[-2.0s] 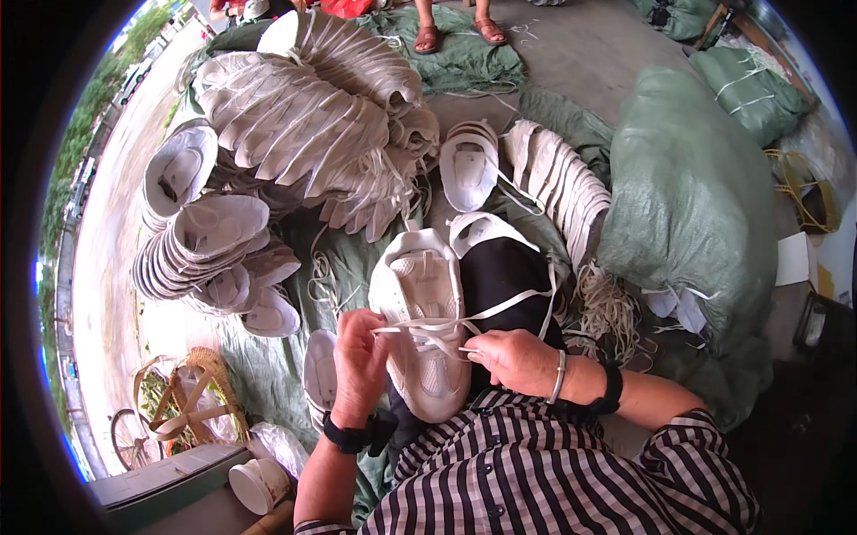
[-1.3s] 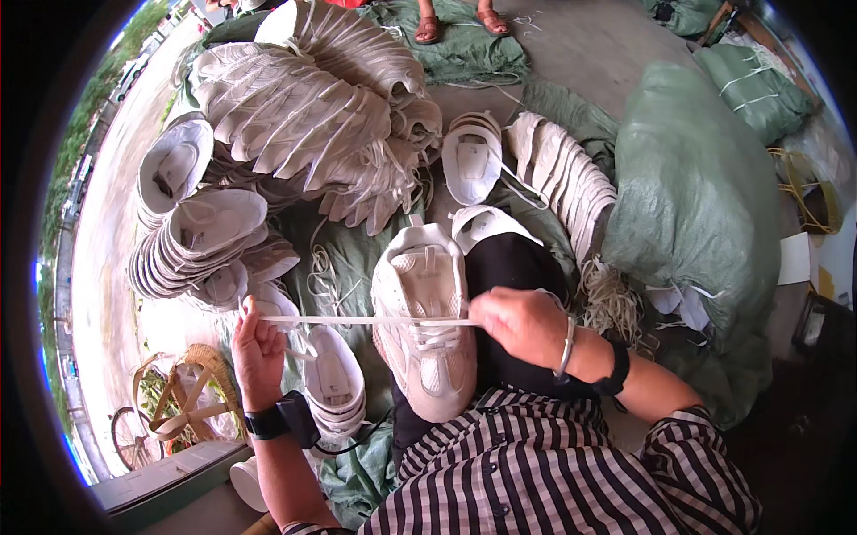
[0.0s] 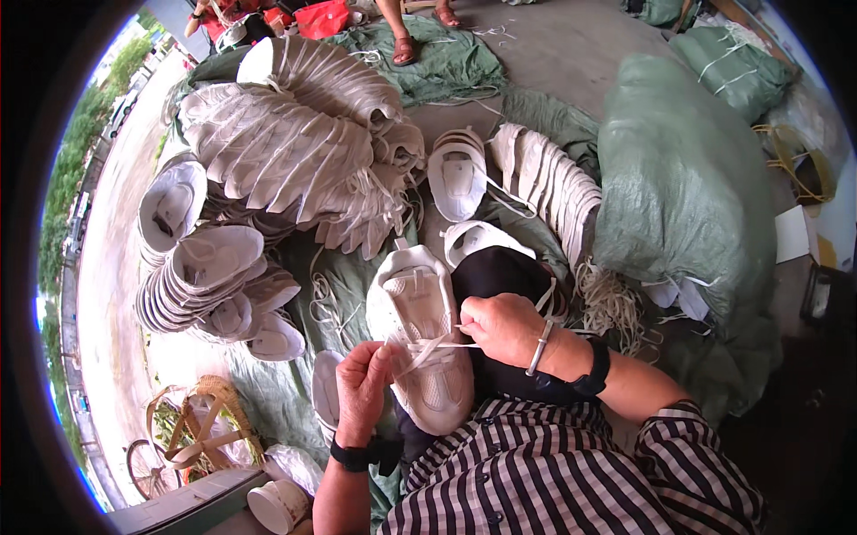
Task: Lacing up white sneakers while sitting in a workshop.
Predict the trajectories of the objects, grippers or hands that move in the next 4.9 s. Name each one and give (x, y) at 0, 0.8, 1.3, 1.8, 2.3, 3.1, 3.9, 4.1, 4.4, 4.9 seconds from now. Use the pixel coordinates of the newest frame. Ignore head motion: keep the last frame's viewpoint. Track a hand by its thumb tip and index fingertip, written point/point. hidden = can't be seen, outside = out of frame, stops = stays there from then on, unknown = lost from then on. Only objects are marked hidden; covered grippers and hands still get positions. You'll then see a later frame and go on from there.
white sneaker upper: (420, 334) (420, 334) (422, 343) (421, 348) (431, 350) (424, 341) (428, 345) (427, 343) (423, 339) (420, 340)
white shoelace: (428, 346) (431, 347) (438, 343) (426, 350) (440, 352) (432, 345) (436, 347) (442, 339) (452, 331) (429, 313)
left hand: (385, 346)/(397, 351) (401, 344)/(401, 350) (410, 339)/(409, 342) (410, 325)/(431, 304) (432, 326)/(438, 307) (410, 331)/(409, 323) (403, 334)/(410, 321) (412, 332)/(420, 316) (423, 330)/(428, 318) (463, 345)/(460, 337)
right hand: (463, 322)/(471, 321) (467, 323)/(467, 325) (470, 325)/(475, 324) (465, 318)/(457, 315) (467, 319)/(461, 317) (448, 277)/(444, 279) (450, 282)/(442, 285) (451, 275)/(441, 273) (447, 266)/(445, 263) (434, 300)/(437, 295)

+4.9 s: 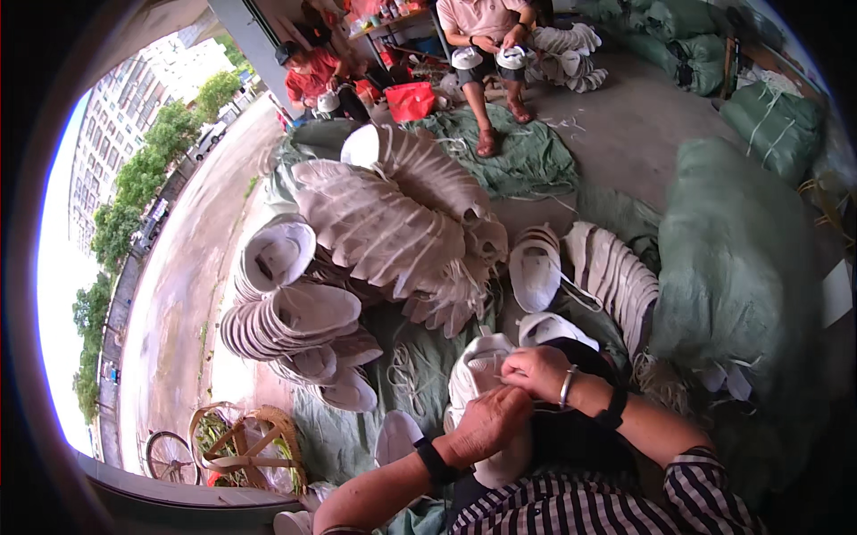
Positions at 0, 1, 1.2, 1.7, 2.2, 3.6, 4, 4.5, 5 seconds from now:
white shoelace: (499, 384) (496, 415) (494, 416) (498, 416) (495, 404) (504, 402) (499, 400) (499, 403) (488, 398)
left hand: (524, 412)/(523, 405) (483, 393)/(487, 384) (479, 393)/(481, 388) (480, 395)/(486, 383) (468, 373)/(471, 379) (481, 422)/(465, 420) (468, 407)/(456, 405) (453, 410)/(445, 410) (355, 381)/(353, 382)
right hand: (505, 375)/(507, 371) (514, 391)/(512, 389) (510, 392)/(506, 388) (504, 393)/(499, 379) (517, 398)/(520, 388) (543, 383)/(538, 371) (623, 347)/(625, 348) (533, 423)/(531, 412) (529, 420)/(521, 408)

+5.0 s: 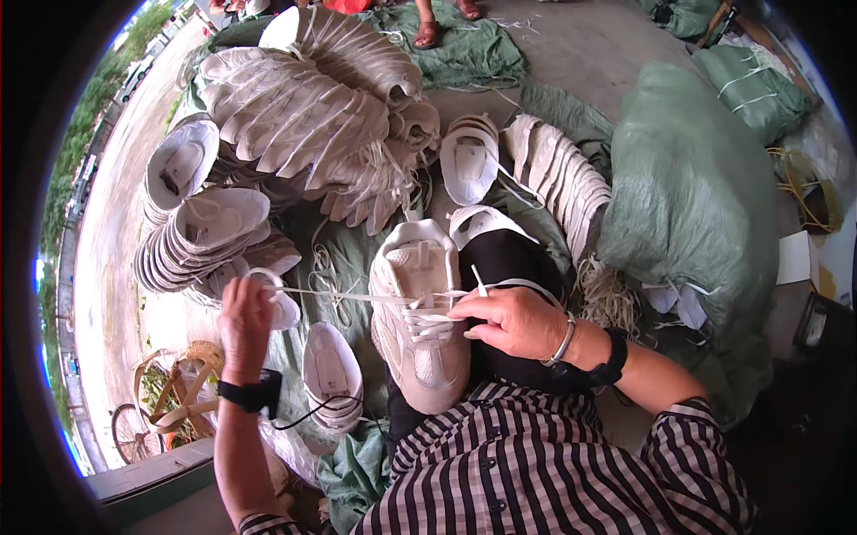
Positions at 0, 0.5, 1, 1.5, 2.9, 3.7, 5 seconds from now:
left hand: (264, 297)/(263, 298) (260, 319)/(260, 323) (264, 325)/(274, 344) (214, 334)/(220, 324) (195, 364)/(213, 358) (228, 341)/(228, 333) (393, 304)/(384, 289)
right hand: (469, 333)/(459, 317) (497, 305)/(503, 312) (454, 322)/(443, 307) (477, 312)/(477, 306) (468, 289)/(471, 286) (465, 289)/(462, 282) (409, 288)/(406, 289)

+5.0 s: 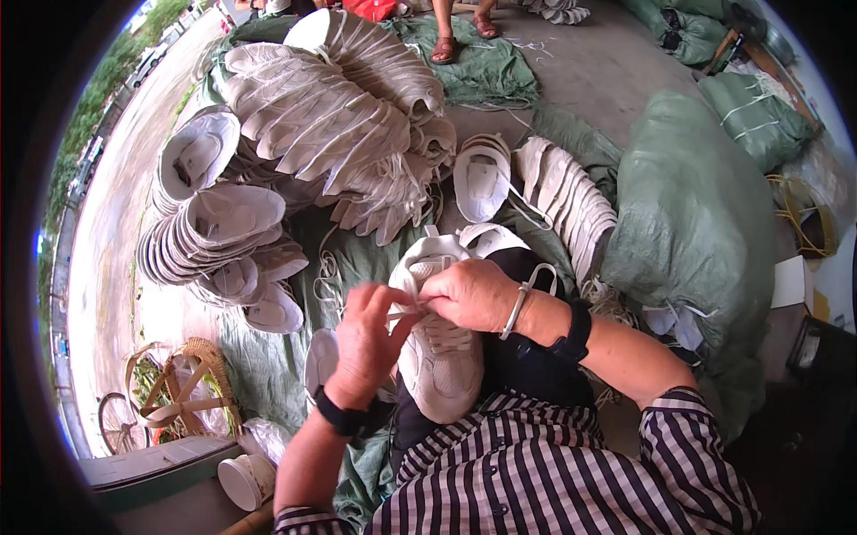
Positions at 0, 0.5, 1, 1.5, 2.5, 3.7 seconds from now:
white shoelace: (437, 325) (436, 332) (451, 316) (437, 327) (450, 327) (449, 312)
left hand: (413, 314)/(406, 299) (405, 322)/(403, 300) (405, 306)/(408, 286) (407, 320)/(403, 302) (442, 299)/(441, 276) (415, 331)/(404, 338)
right hand: (430, 300)/(426, 300) (436, 310)/(425, 311) (449, 242)/(449, 248) (430, 308)/(421, 306) (464, 293)/(462, 298) (482, 294)/(486, 288)

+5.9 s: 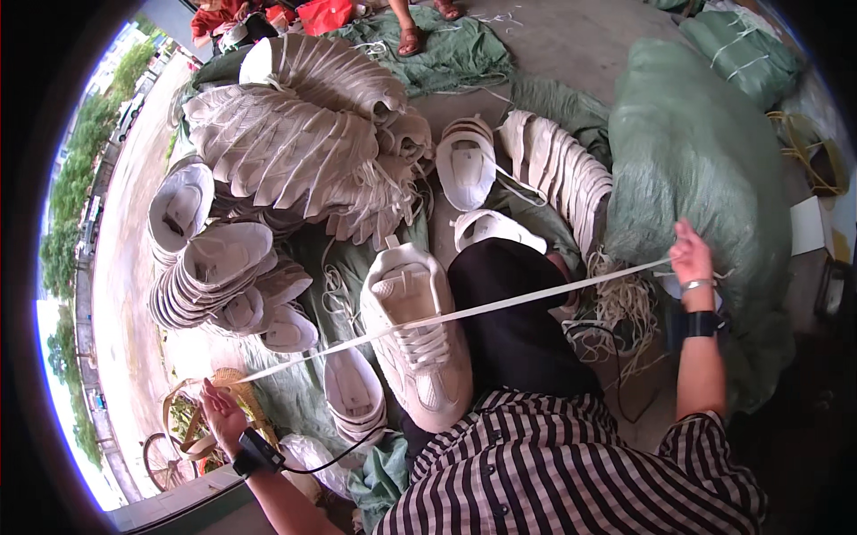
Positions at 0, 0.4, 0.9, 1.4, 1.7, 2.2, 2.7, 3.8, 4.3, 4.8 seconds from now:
white shoelace: (422, 324) (422, 324) (421, 327) (421, 325) (420, 325) (420, 340) (420, 327) (402, 314) (421, 315) (422, 318)
left hand: (200, 393)/(202, 380) (288, 339)/(299, 345) (372, 331)/(373, 330) (385, 332)/(394, 341) (387, 326)/(390, 336) (383, 335)/(387, 316) (391, 283)/(398, 290) (305, 284)/(328, 287) (231, 322)/(241, 308) (373, 328)/(371, 333)
right hand: (684, 227)/(680, 215) (459, 283)/(458, 288) (453, 300)/(460, 301) (455, 301)/(453, 301) (456, 299)/(456, 298) (457, 307)/(453, 304) (425, 273)/(423, 276) (555, 134)/(535, 134) (464, 243)/(463, 242) (460, 290)/(466, 291)

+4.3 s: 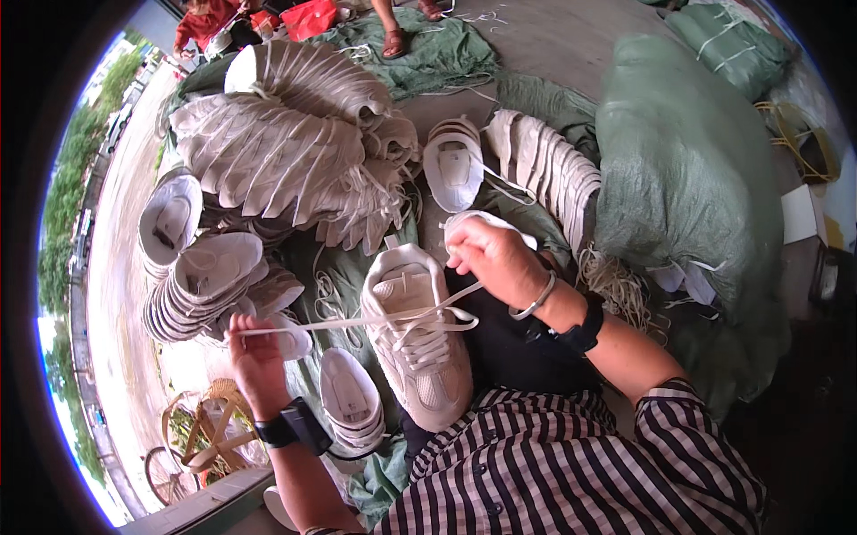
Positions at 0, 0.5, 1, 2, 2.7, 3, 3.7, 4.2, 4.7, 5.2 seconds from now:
white sneaker upper: (416, 336) (417, 336) (416, 340) (419, 336) (421, 340) (418, 341) (417, 337) (419, 337) (405, 345) (307, 359)
white shoelace: (418, 317) (419, 320) (410, 329) (419, 324) (414, 333) (410, 330) (420, 318) (420, 319) (395, 329) (269, 346)
left hand: (228, 328)/(237, 313) (370, 331)/(368, 336) (313, 326)/(328, 332) (375, 321)/(383, 332) (380, 319)/(381, 325) (384, 311)/(381, 328) (369, 324)/(375, 352) (364, 328)/(376, 354) (356, 285)/(370, 287) (299, 316)/(320, 297)
right hand: (459, 244)/(458, 243) (456, 291)/(462, 292) (445, 298)/(434, 289) (449, 304)/(465, 308) (398, 311)/(395, 304) (402, 309)/(398, 303) (449, 285)/(466, 291) (461, 293)/(452, 299) (433, 318)/(418, 312) (449, 306)/(433, 299)

